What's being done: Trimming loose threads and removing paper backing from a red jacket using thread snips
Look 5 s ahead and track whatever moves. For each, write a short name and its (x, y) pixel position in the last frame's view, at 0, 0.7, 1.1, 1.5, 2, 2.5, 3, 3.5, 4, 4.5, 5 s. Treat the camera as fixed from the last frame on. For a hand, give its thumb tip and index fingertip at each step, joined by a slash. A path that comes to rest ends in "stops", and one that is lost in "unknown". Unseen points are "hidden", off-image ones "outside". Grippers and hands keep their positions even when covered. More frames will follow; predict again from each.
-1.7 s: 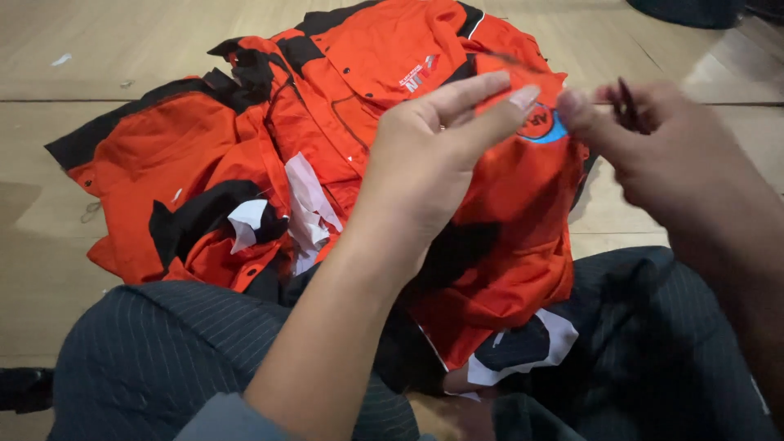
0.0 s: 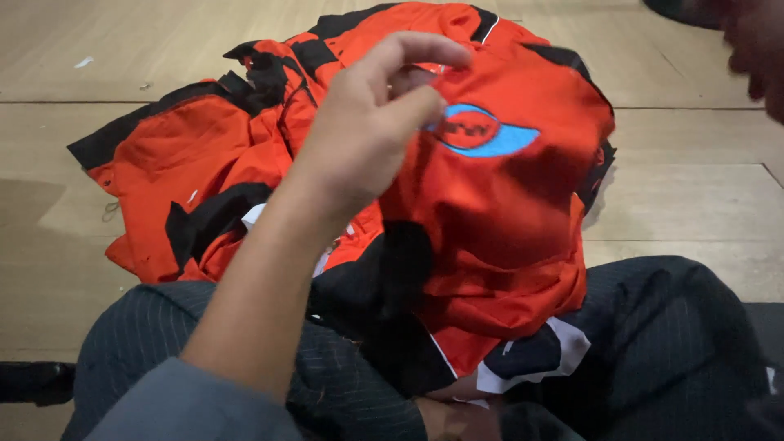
red and black jacket: (484, 227) (470, 211) (457, 216) (480, 240) (478, 249) (478, 249) (479, 250) (478, 250) (476, 249) (457, 247) (469, 265)
black thread snips: hidden (552, 93) (619, 80) (618, 65) (615, 72) (649, 78) (590, 119) (629, 101) (615, 100) (586, 119) (664, 102)
left hand: (433, 105)/(464, 59) (445, 15)/(450, 25) (370, 45)/outside (511, 131)/(468, 151) (516, 149)/(470, 162) (506, 146)/(474, 166) (510, 146)/(466, 165) (510, 148)/(467, 168) (508, 153)/(467, 157) (502, 139)/(453, 151) (485, 172)/(473, 153)

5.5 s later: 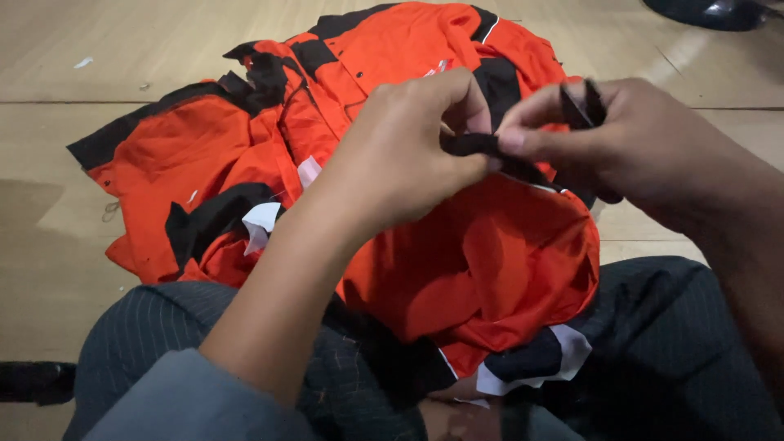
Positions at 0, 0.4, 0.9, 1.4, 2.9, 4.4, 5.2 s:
red and black jacket: (472, 269) (472, 270) (469, 267) (469, 268) (472, 269) (454, 256) (459, 258)
black thread snips: (588, 123) (654, 100) (623, 119) (578, 109) (617, 130) (615, 122) (648, 115)
left hand: (488, 166)/(470, 142) (504, 149)/(485, 136) (497, 151)/(497, 121) (499, 156)/(494, 135) (512, 135)/(494, 125) (467, 105)/(461, 140) (526, 128)/(508, 135)
right hand: (520, 145)/(512, 150) (592, 80)/(592, 88) (544, 130)/(534, 127) (538, 108)/(526, 120) (563, 140)/(545, 125) (540, 147)/(534, 124) (587, 93)/(583, 104)

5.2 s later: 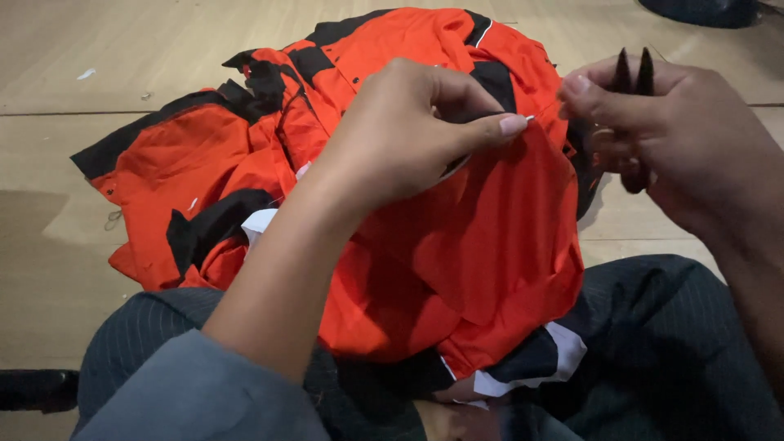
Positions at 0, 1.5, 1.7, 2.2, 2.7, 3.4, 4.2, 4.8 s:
red and black jacket: (453, 257) (451, 259) (454, 260) (459, 264) (459, 266) (461, 271) (458, 271) (454, 273)
black thread snips: (633, 113) (611, 127) (584, 123) (613, 129) (602, 132) (665, 95) (596, 144) (603, 112)
left hand: (514, 128)/(497, 135) (486, 86)/(480, 95) (504, 91)/(472, 120) (504, 135)/(501, 140) (489, 141)/(498, 140) (479, 136)/(492, 151) (490, 131)/(490, 145) (497, 136)/(494, 143)
right hand: (574, 93)/(570, 104) (543, 145)/(533, 149) (535, 158)/(535, 151) (555, 138)/(575, 134) (561, 161)/(547, 147) (601, 78)/(593, 94) (538, 150)/(547, 144) (577, 115)/(578, 128)

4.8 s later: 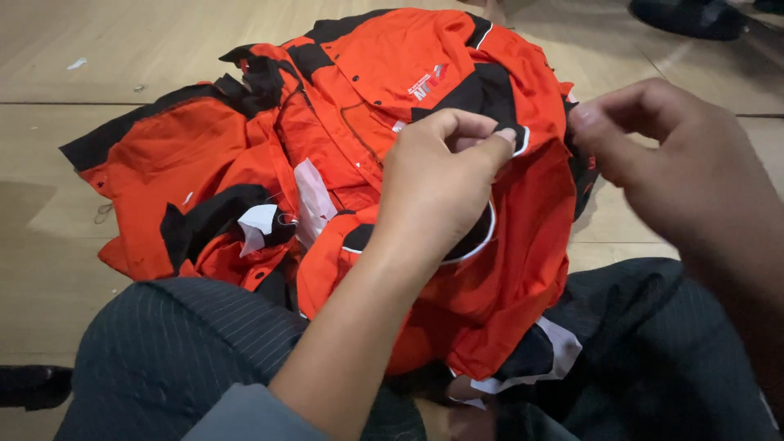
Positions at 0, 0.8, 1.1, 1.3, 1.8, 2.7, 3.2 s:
red and black jacket: (456, 276) (481, 270) (502, 264) (522, 269) (529, 253) (491, 266) (511, 243)
black thread snips: (610, 117) (615, 88) (691, 90) hidden hidden (624, 87) (715, 66)
left hand: (506, 139)/(501, 145) (539, 187)/(536, 178) (500, 205)/(485, 196) (516, 244)/(504, 233) (539, 129)/(509, 100) (542, 86)/(536, 101) (427, 44)/(451, 58)
right hand: (586, 120)/(585, 133) (591, 103)/(589, 104) (680, 55)/(695, 71) (678, 31)/(671, 53) (630, 33)/(611, 57) (565, 65)/(564, 109) (657, 22)/(656, 67)

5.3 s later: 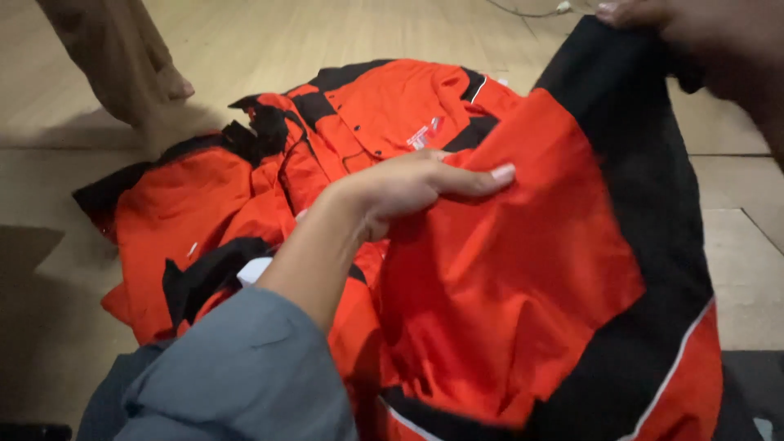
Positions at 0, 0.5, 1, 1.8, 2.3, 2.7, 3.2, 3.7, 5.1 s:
red and black jacket: (539, 276) (508, 278) (510, 280) (503, 267) (484, 280) (477, 281) (471, 276) (478, 277) (480, 255)
black thread snips: (686, 61) (587, 60) (557, 143) (611, 78) (578, 119) (554, 149) (583, 162) hidden (637, 113)
left hand: (499, 178)/(498, 188) (501, 162)/(504, 175) (475, 166)/(480, 184) (447, 237)/(426, 226) (420, 135)/(423, 169) (423, 180)/(433, 196) (403, 129)/(416, 155) (445, 140)/(456, 136) (411, 126)/(418, 141)
right hand: outside/(688, 22) (544, 65)/(546, 76) (508, 146)/(509, 154) (550, 71)/(568, 96) (468, 158)/(472, 188) (517, 145)/(518, 168) (552, 138)/(561, 169) (480, 141)/(466, 131) (591, 98)/(591, 109)

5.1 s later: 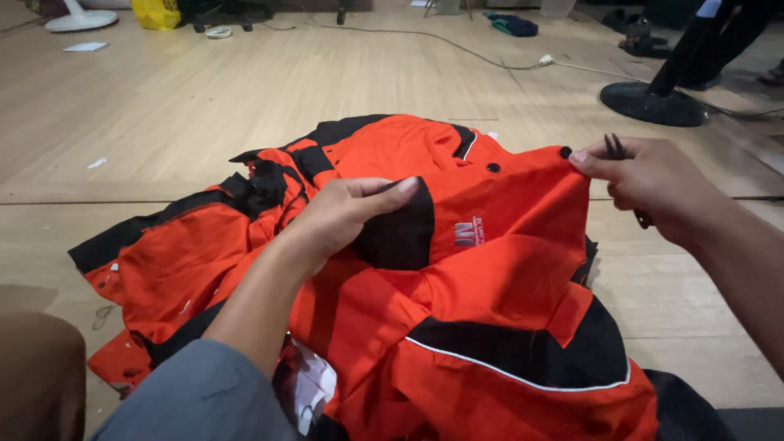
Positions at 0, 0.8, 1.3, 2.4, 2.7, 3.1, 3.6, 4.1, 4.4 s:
red and black jacket: (478, 312) (488, 328) (490, 333) (498, 342) (492, 351) (486, 366) (487, 374) (485, 367) (492, 366)
black thread snips: (625, 174) (552, 186) (494, 224) (513, 229) (516, 236) (518, 237) (522, 255) (510, 266) (532, 252)
left hand: (407, 191)/(415, 201) (433, 206)/(434, 202) (451, 224)/(449, 217) (469, 229)/(458, 221) (480, 241)/(457, 226) (458, 251)/(444, 246) (443, 240)/(439, 242) (450, 241)/(438, 243) (487, 304)/(455, 287)
right hand: (580, 160)/(580, 169) (508, 200)/(508, 173) (462, 237)/(461, 223) (475, 241)/(485, 242) (475, 240)/(479, 242) (473, 250)/(480, 243) (464, 270)/(482, 253) (474, 285)/(476, 278) (492, 251)/(494, 268)

